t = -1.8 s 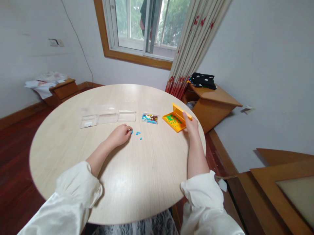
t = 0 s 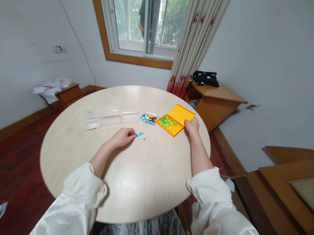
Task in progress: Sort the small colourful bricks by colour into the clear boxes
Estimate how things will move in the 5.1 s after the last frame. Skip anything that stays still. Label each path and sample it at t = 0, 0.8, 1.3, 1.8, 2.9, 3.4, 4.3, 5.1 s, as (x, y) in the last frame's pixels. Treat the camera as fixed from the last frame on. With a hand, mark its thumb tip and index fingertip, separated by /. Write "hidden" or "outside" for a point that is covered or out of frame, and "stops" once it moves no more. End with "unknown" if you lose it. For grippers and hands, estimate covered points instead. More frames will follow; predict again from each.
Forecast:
clear plastic box: (149, 119) (149, 119) (149, 119) (149, 119) (148, 121) (160, 110) (170, 118) (172, 117)
right hand: (186, 120)/(188, 117) (184, 123)/(190, 118) (163, 118)/(161, 116) (151, 124)/(151, 124) (148, 125)/(148, 126) (163, 116)/(161, 117) (175, 114)/(173, 118) (176, 112)/(174, 117)

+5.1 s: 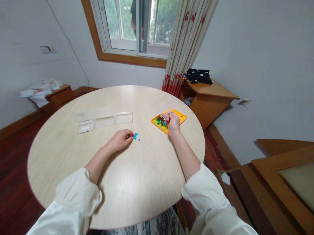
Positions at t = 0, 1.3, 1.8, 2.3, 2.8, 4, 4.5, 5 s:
clear plastic box: (166, 116) (137, 118) stops
small clear lidded box: (85, 127) (85, 127) (83, 124) (81, 125) (81, 125) (80, 125) (79, 124) (82, 129)
left hand: (132, 138)/(135, 138) (112, 125)/(116, 122) (92, 132)/(95, 125) (91, 129)/(93, 126) (94, 127)/(95, 126) (95, 125)/(93, 124) (95, 124)/(93, 122) (110, 123)/(112, 122)
right hand: (170, 111)/(169, 116) (142, 124)/(140, 119) (140, 125)/(138, 119) (139, 126)/(138, 119) (138, 127)/(138, 119) (186, 116)/(184, 113) (183, 118)/(181, 117) (179, 116)/(177, 116)

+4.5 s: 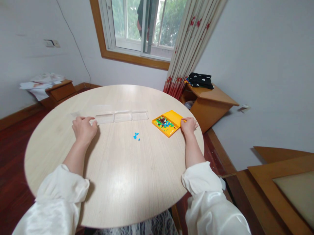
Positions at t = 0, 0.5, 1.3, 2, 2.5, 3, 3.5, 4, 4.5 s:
small clear lidded box: (80, 121) (84, 126) stops
bunch of small blue bricks: (136, 136) (136, 136) (136, 135) (136, 136) (135, 136) (129, 134) (128, 131) (127, 129) (124, 127)
left hand: (96, 121)/(94, 119) (112, 122)/(113, 121) (136, 137)/(138, 135) (133, 136)/(135, 137) (132, 136)/(135, 137) (132, 134)/(133, 136) (131, 133)/(132, 134) (129, 129)/(128, 130) (124, 127)/(123, 126)
right hand: (183, 121)/(182, 120) (180, 119)/(178, 118) (139, 142)/(136, 134) (136, 137)/(136, 138) (138, 137)/(136, 138) (138, 135)/(137, 137) stops

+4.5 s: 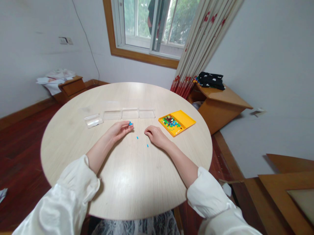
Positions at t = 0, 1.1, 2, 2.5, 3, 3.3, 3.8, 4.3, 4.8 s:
bunch of small blue bricks: (130, 124) (130, 128) hidden hidden hidden hidden (132, 129) (134, 130) (127, 129)
small blue brick: (137, 138) (137, 138) (137, 138) (137, 138) (137, 138) (138, 139) (135, 126) (127, 146) (117, 172)
right hand: (146, 133)/(144, 135) (166, 118)/(162, 118) (171, 120)/(167, 120) (158, 125)/(155, 125) (149, 147)/(145, 146) (148, 140)/(147, 141) (171, 120)/(169, 119) (146, 127)/(142, 126) (121, 160)/(117, 160)

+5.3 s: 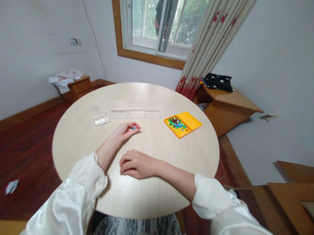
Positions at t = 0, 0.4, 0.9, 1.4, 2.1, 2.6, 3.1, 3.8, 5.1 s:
yellow hinged plastic case: (183, 125) (183, 125) (183, 125) (183, 125) (183, 125) (183, 125) (182, 124) (189, 117) (161, 114)
left hand: (132, 117)/(136, 118) (138, 126)/(142, 124) (139, 123)/(148, 127) (140, 122)/(148, 127) (143, 123)/(150, 129) (139, 122)/(145, 125) (137, 122)/(142, 124) (137, 122)/(141, 123) (140, 121)/(144, 120)
right hand: (121, 174)/(122, 177) (143, 134)/(139, 134) (140, 137)/(138, 139) (143, 135)/(141, 138) (145, 133)/(142, 134) (177, 121)/(175, 120) (188, 126)/(192, 132) (197, 118)/(196, 123) (170, 119)/(169, 122)

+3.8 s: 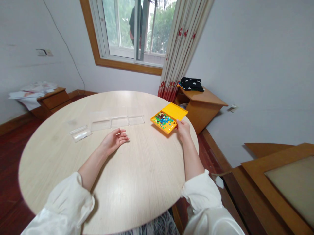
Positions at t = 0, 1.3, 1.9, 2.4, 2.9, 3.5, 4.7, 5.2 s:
yellow hinged plastic case: (169, 118) (142, 120) (138, 119) (134, 120) (134, 122) stops
left hand: (121, 130)/(124, 131) (124, 129)/(127, 128) (119, 128)/(125, 127) (115, 120)/(123, 117) (116, 121)/(117, 120) (115, 121)/(115, 121) (118, 123)/(118, 120) (119, 125)/(116, 119)
right hand: (176, 119)/(176, 123) (151, 123)/(152, 125) (146, 124)/(148, 128) (139, 128)/(140, 126) (138, 129)/(138, 127) (139, 129)/(139, 131) (143, 130)/(146, 127) (143, 129)/(146, 125)

